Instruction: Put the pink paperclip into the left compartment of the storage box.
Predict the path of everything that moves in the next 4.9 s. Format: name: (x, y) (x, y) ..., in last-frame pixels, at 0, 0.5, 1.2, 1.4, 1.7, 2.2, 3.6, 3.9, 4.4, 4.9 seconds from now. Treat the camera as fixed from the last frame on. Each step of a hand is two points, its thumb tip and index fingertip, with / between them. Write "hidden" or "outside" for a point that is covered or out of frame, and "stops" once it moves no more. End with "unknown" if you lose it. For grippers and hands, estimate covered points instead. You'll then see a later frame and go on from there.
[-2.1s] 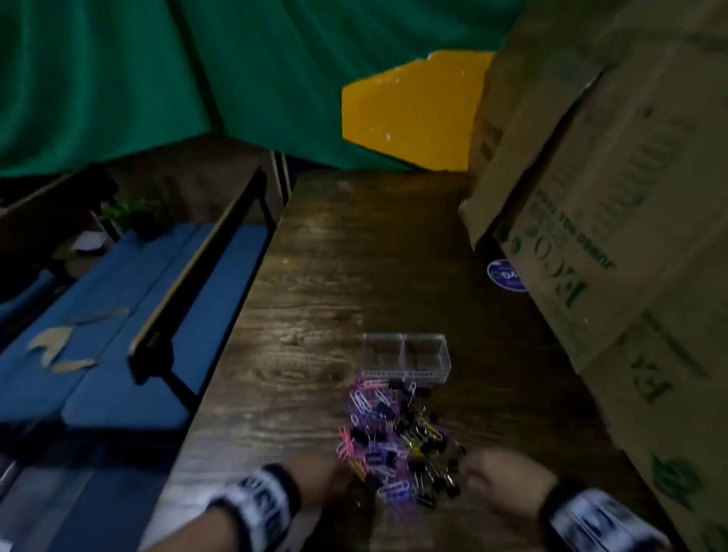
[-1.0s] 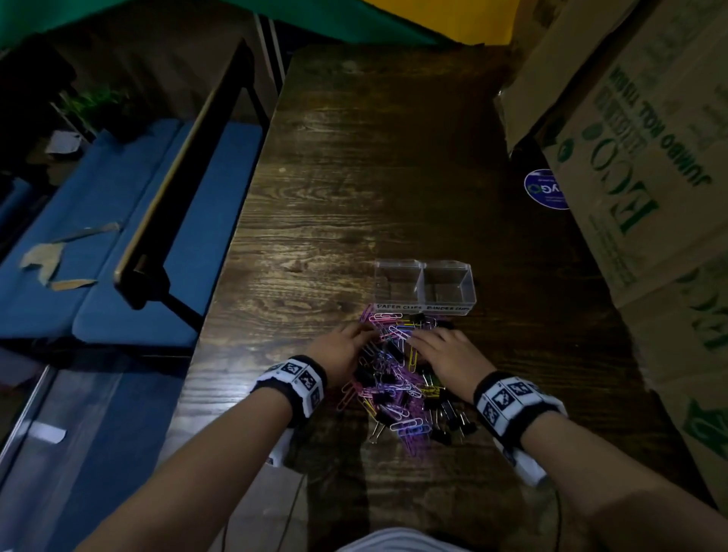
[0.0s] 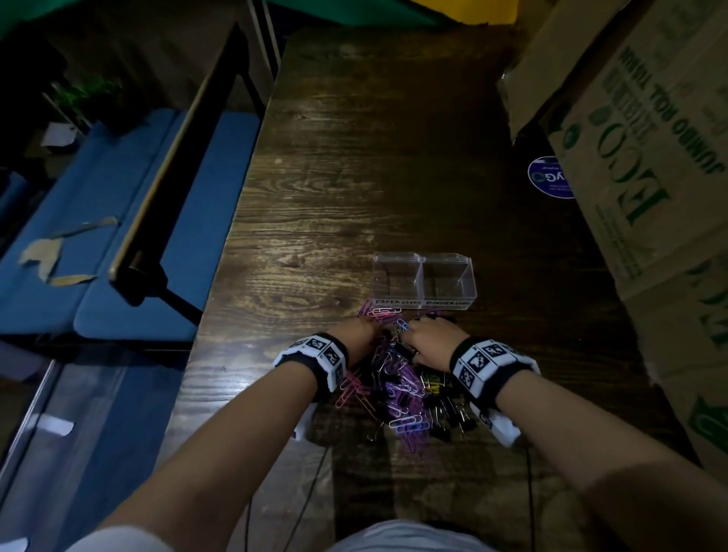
left hand: (378, 337)/(382, 328) (365, 337)/(359, 315) (356, 356)/(352, 318) (356, 355)/(353, 325) (359, 346)/(355, 332) (352, 332)/(357, 328) (358, 304)/(356, 291) (374, 337)/(366, 297) (368, 336)/(370, 313) (367, 332)/(368, 320)
right hand: (413, 356)/(405, 339) (435, 334)/(439, 342) (403, 373)/(413, 341) (409, 364)/(415, 337) (412, 357)/(418, 343) (421, 337)/(424, 330) (424, 338)/(434, 326) (423, 337)/(417, 315) (416, 339)/(402, 306) (412, 335)/(413, 316)

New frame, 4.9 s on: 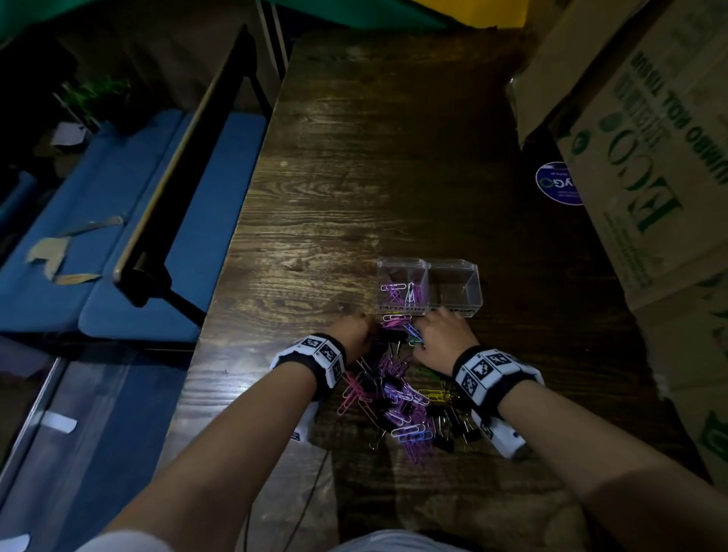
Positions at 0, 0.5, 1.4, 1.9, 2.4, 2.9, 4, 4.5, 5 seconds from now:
pink paperclips: (354, 393) (354, 393) (354, 393) (354, 393) (354, 393) (354, 393) (354, 393) (354, 393) (355, 372)
left hand: (370, 338)/(371, 326) (356, 332)/(364, 327) (381, 326)/(389, 309) (397, 333)/(383, 317) (395, 330)/(379, 318) (391, 336)/(381, 321) (353, 390)/(353, 352) (354, 377)/(345, 358) (349, 363)/(342, 356)
right hand: (416, 342)/(417, 323) (426, 340)/(418, 335) (450, 334)/(439, 309) (418, 358)/(422, 326) (432, 349)/(410, 343) (427, 368)/(420, 353) (431, 395)/(435, 366) (437, 375)/(442, 377) (453, 356)/(442, 365)

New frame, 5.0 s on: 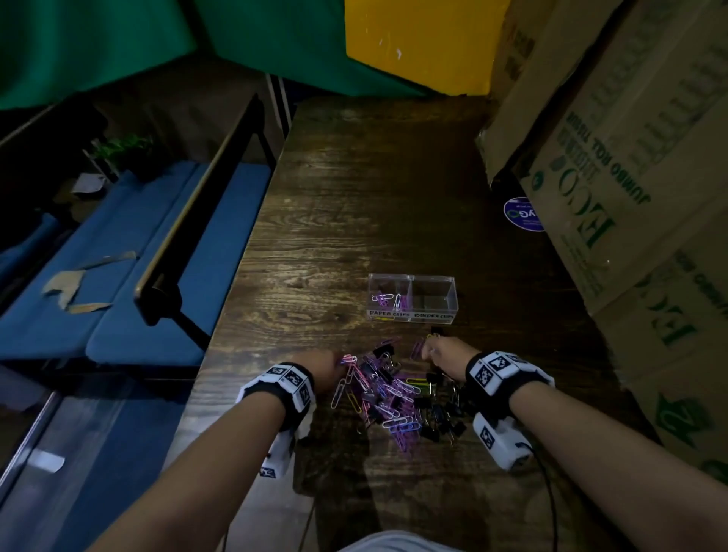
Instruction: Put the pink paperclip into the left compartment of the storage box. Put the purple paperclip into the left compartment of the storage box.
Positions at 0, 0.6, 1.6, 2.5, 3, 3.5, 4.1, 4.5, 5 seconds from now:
pink paperclips: (348, 361) (344, 356) hidden (387, 298) stops
left hand: (344, 362)/(338, 359) (343, 360)/(332, 360) (382, 283)/(380, 278) (347, 389)/(351, 345) (352, 370)/(354, 351) (355, 372)/(358, 361) (346, 337)/(346, 334) (342, 339)/(343, 335) (349, 330)/(347, 331)
right hand: (435, 352)/(426, 362) (423, 378)/(425, 386) (403, 306)/(404, 312) (432, 353)/(403, 343) (421, 358)/(417, 350) (422, 350)/(421, 350) (441, 339)/(432, 349) (409, 356)/(415, 348) (417, 347)/(422, 346)

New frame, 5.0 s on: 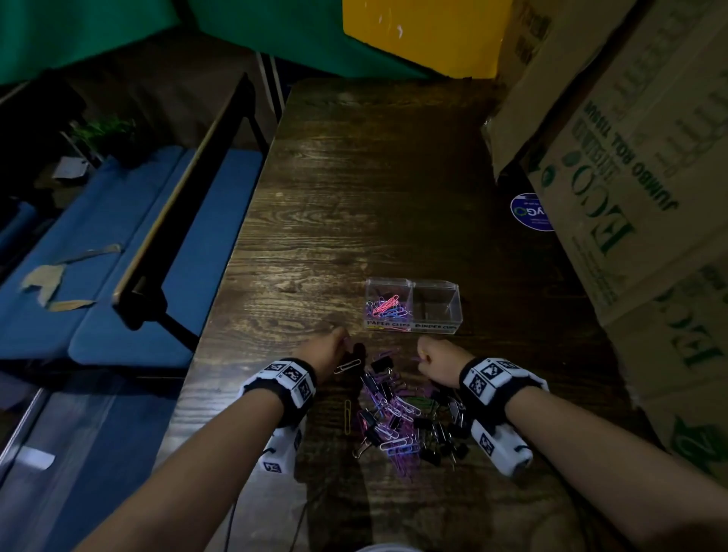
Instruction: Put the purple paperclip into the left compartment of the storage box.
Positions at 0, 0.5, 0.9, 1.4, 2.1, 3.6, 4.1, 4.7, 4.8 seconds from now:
left hand: (344, 342)/(343, 341) (347, 369)/(337, 348) (342, 368)/(336, 359) (344, 372)/(332, 378) (355, 384)/(344, 376) (374, 380)/(366, 346) (355, 394)/(359, 369) (360, 374)/(366, 350) (368, 389)/(375, 366)
right hand: (418, 362)/(423, 361) (406, 392)/(409, 380) (409, 396)/(414, 394) (429, 372)/(423, 384) (415, 392)/(413, 381) (397, 400)/(398, 377) (410, 389)/(410, 380) (416, 370)/(417, 375) (417, 370)/(421, 382)

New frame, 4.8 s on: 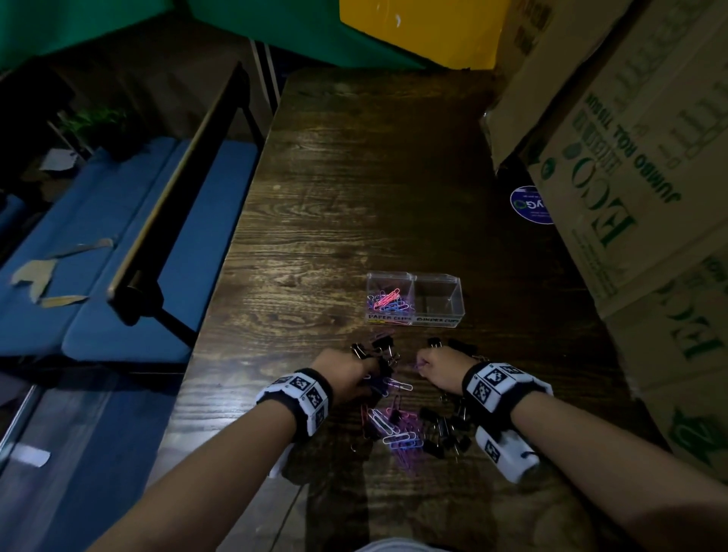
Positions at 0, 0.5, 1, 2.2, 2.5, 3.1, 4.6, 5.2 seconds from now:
left hand: (371, 383)/(377, 360) (368, 374)/(366, 362) (356, 363)/(357, 347) (402, 304)/(408, 286) (392, 315)/(400, 297) (382, 354)/(381, 343) (363, 380)/(366, 365) (359, 378)/(357, 374)
right hand: (419, 364)/(423, 375) (391, 385)/(396, 371) (419, 361)/(420, 351) (437, 365)/(453, 366) (427, 355)/(439, 357) (434, 345)/(435, 356) (411, 395)/(411, 388) (416, 375)/(387, 354)

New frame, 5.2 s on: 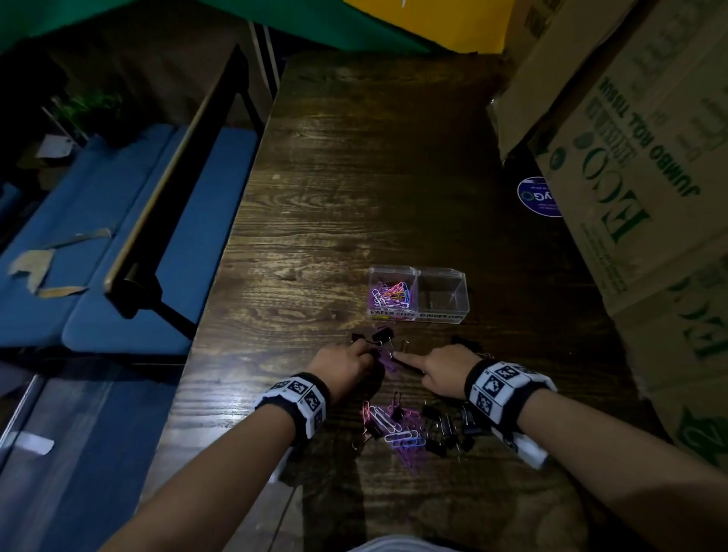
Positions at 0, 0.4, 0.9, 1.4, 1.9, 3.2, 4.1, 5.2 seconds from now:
left hand: (361, 375)/(358, 370) (385, 368)/(383, 345) (371, 385)/(355, 390) (364, 349)/(354, 344) (372, 379)/(368, 355) (371, 376)/(363, 371) (370, 397)/(352, 375) (381, 412)/(379, 388)
right hand: (418, 372)/(389, 351) (417, 347)/(419, 355) (406, 348)/(407, 350) (405, 359)/(408, 354) (426, 361)/(427, 362) (413, 365)/(416, 362) (394, 394)/(401, 376) (397, 446)/(408, 402)

